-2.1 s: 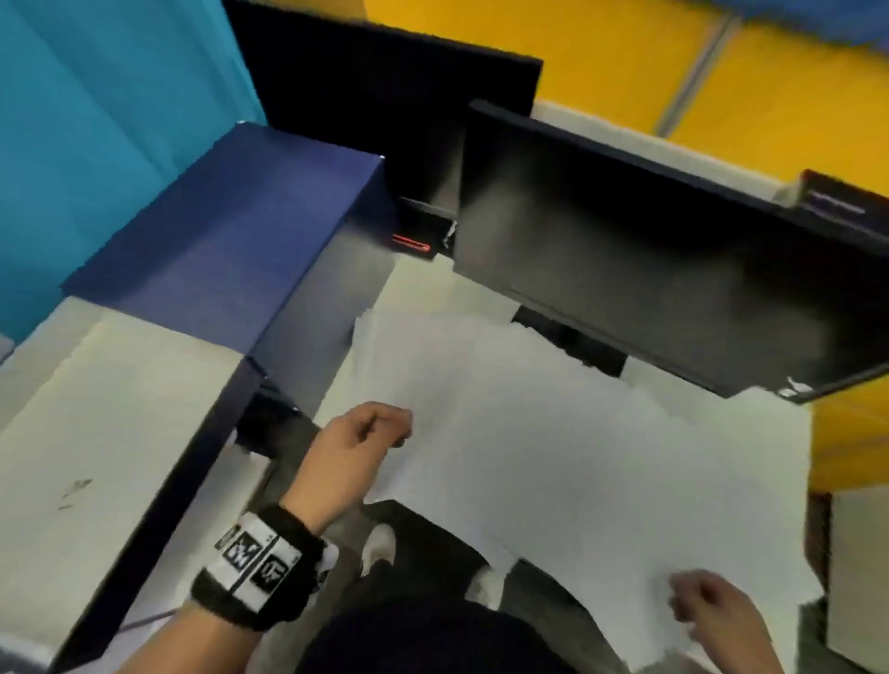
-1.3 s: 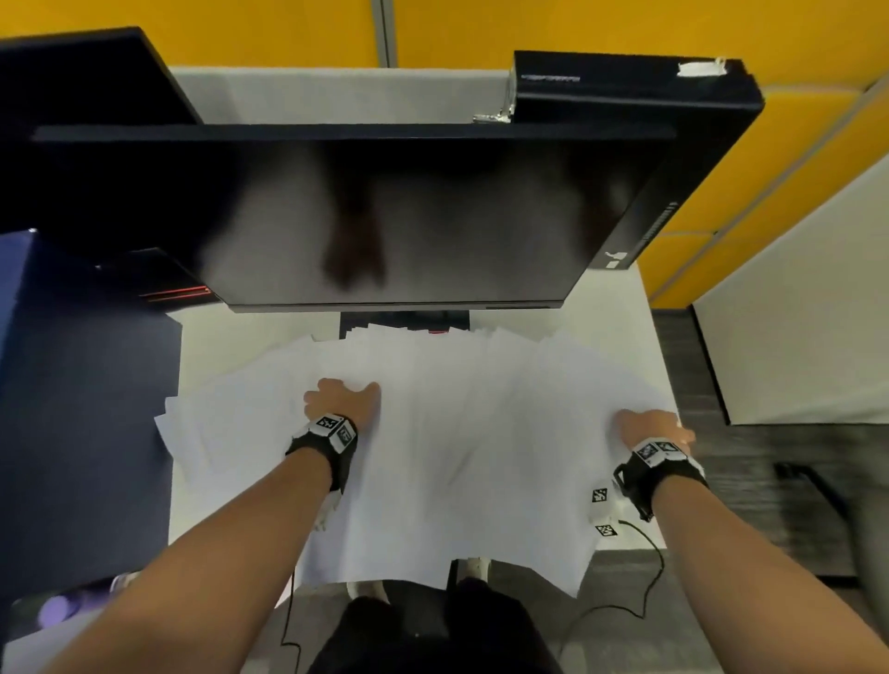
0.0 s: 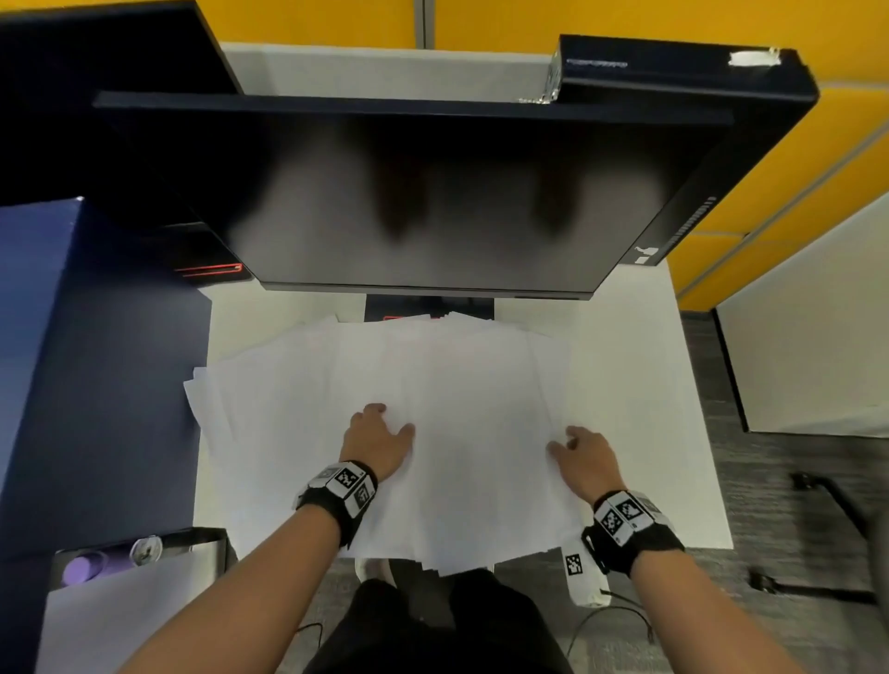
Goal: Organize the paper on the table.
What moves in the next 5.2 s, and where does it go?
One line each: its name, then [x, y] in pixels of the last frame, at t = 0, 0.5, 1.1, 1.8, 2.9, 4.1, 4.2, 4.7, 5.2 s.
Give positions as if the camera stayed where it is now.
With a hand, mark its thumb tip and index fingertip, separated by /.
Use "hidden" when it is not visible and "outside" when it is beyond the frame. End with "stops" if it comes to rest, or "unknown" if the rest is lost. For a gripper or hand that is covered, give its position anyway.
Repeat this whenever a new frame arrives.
stack of white paper sheets: [417, 438] [419, 433] [399, 431] [401, 431] [386, 441] [411, 439] [420, 438] [417, 453] [407, 462]
left hand: [412, 423]/[383, 408] [407, 383]/[382, 373] [322, 406]/[285, 407] [374, 440]/[365, 457] [274, 405]/[216, 429] [340, 372]/[330, 376] [354, 369]/[350, 374] [359, 418]/[361, 428] [295, 417]/[254, 423]
right hand: [553, 444]/[567, 435] [565, 393]/[580, 397] [552, 398]/[571, 392] [514, 454]/[521, 456] [523, 394]/[540, 386] [524, 373]/[544, 372] [508, 361]/[527, 354] [508, 397]/[536, 390] [502, 428]/[555, 418]

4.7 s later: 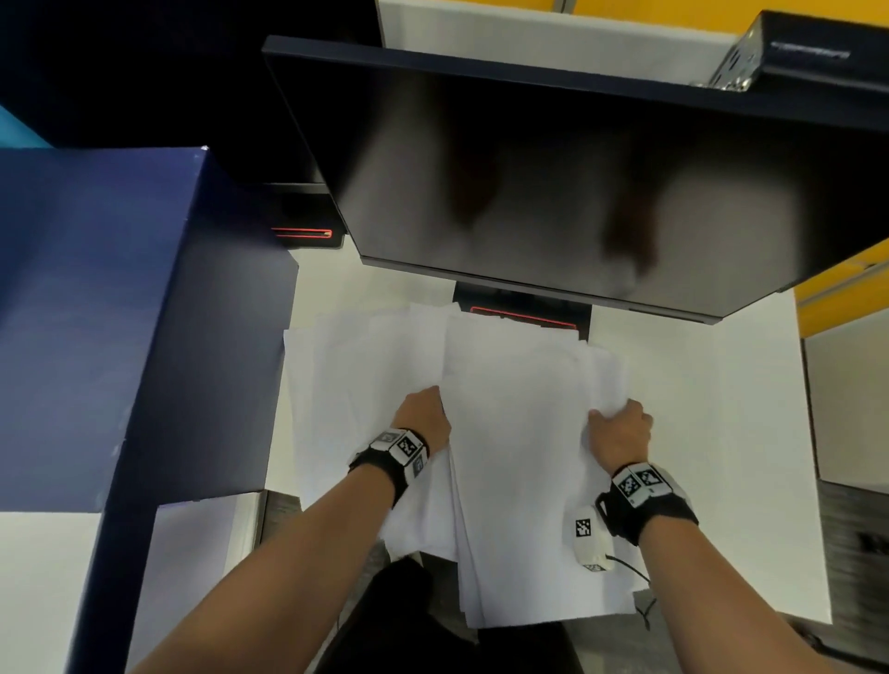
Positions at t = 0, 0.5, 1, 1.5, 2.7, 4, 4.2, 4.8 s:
left hand: [438, 410]/[440, 421] [374, 399]/[331, 396] [403, 417]/[382, 413] [407, 456]/[401, 472] [354, 399]/[324, 406] [439, 365]/[424, 372] [450, 362]/[433, 364] [451, 446]/[437, 429]
right hand: [597, 413]/[625, 410] [590, 447]/[645, 445] [585, 458]/[629, 443] [578, 496]/[594, 485] [583, 407]/[618, 406] [568, 393]/[582, 391] [556, 390]/[564, 389] [509, 448]/[538, 432]

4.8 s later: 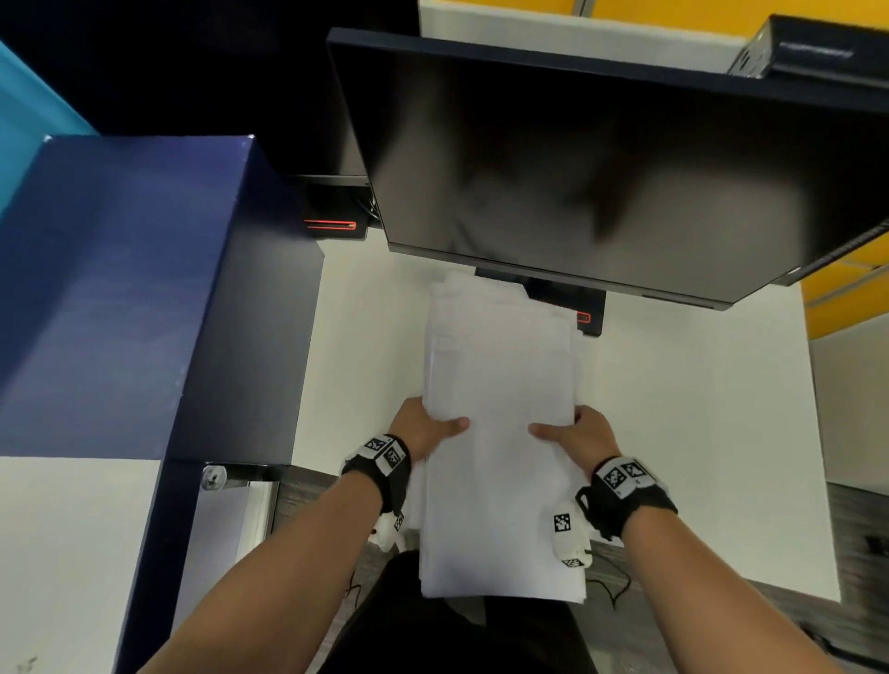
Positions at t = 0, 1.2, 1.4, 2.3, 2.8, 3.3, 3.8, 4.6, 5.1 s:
stack of white paper sheets: [500, 431] [609, 269] [566, 338] [632, 268] [569, 337] [565, 348] [574, 355] [564, 357] [572, 342]
left hand: [471, 423]/[456, 410] [510, 311]/[489, 307] [506, 345]/[497, 310] [498, 313]/[484, 337] [505, 345]/[491, 332] [507, 326]/[489, 297] [526, 287]/[476, 258] [503, 306]/[469, 241] [513, 337]/[494, 303]
right hand: [527, 427]/[554, 415] [661, 328]/[699, 298] [623, 357]/[642, 327] [622, 336]/[655, 308] [603, 366]/[614, 353] [616, 358]/[638, 337] [649, 326]/[672, 301] [677, 308]/[691, 273] [614, 354]/[644, 321]

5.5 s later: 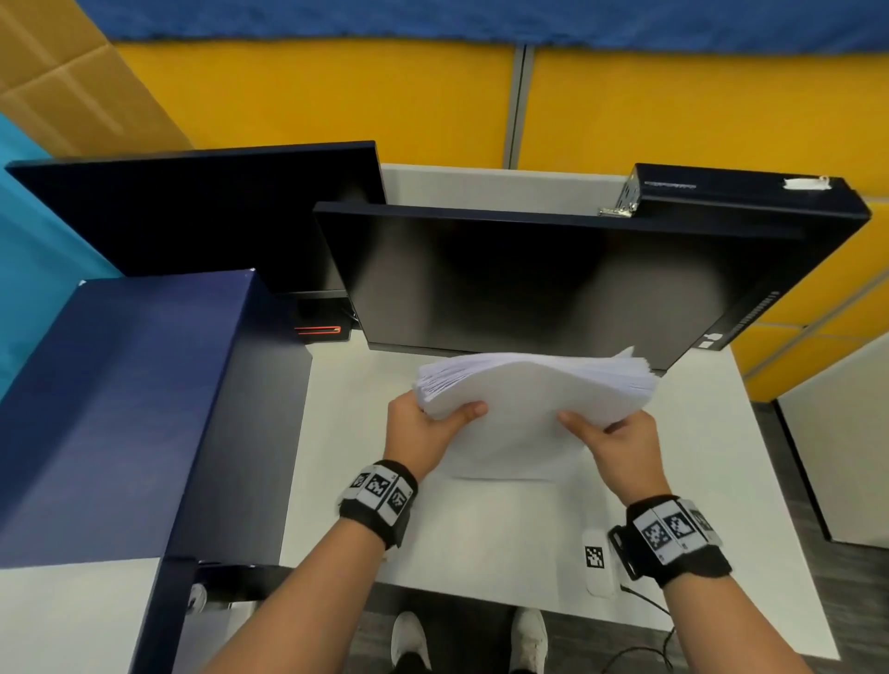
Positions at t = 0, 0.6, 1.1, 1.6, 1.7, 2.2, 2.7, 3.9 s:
stack of white paper sheets: [525, 414] [524, 424] [522, 416] [500, 356] [520, 375] [521, 433] [522, 429] [529, 405]
left hand: [479, 406]/[460, 382] [448, 345]/[452, 374] [476, 383]/[464, 374] [404, 359]/[386, 338] [382, 388]/[368, 371] [442, 438]/[427, 421] [445, 425]/[429, 418] [437, 404]/[426, 389]
right hand: [564, 414]/[577, 398] [600, 354]/[599, 375] [558, 418]/[575, 387] [620, 396]/[625, 367] [637, 399]/[649, 373] [603, 438]/[619, 424] [597, 445]/[603, 444] [614, 417]/[627, 403]

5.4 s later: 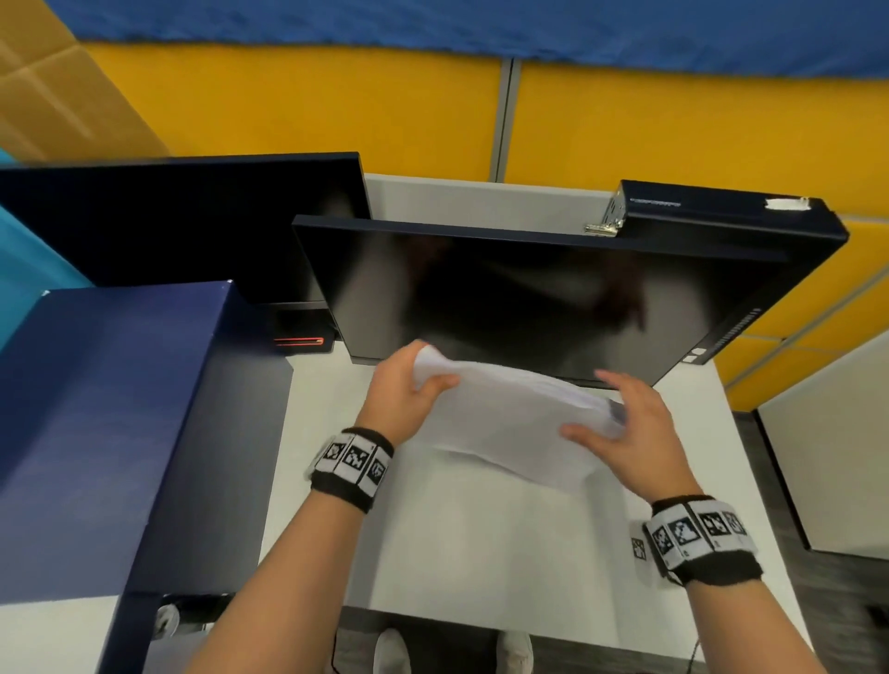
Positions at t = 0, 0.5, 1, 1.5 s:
stack of white paper sheets: [511, 420] [524, 431] [545, 431] [540, 432]
left hand: [454, 374]/[437, 367] [451, 394]/[428, 349] [468, 456]/[464, 448] [446, 446]/[448, 445]
right hand: [564, 422]/[592, 377] [565, 427]/[565, 423] [582, 440]/[584, 430] [631, 540]/[626, 548]

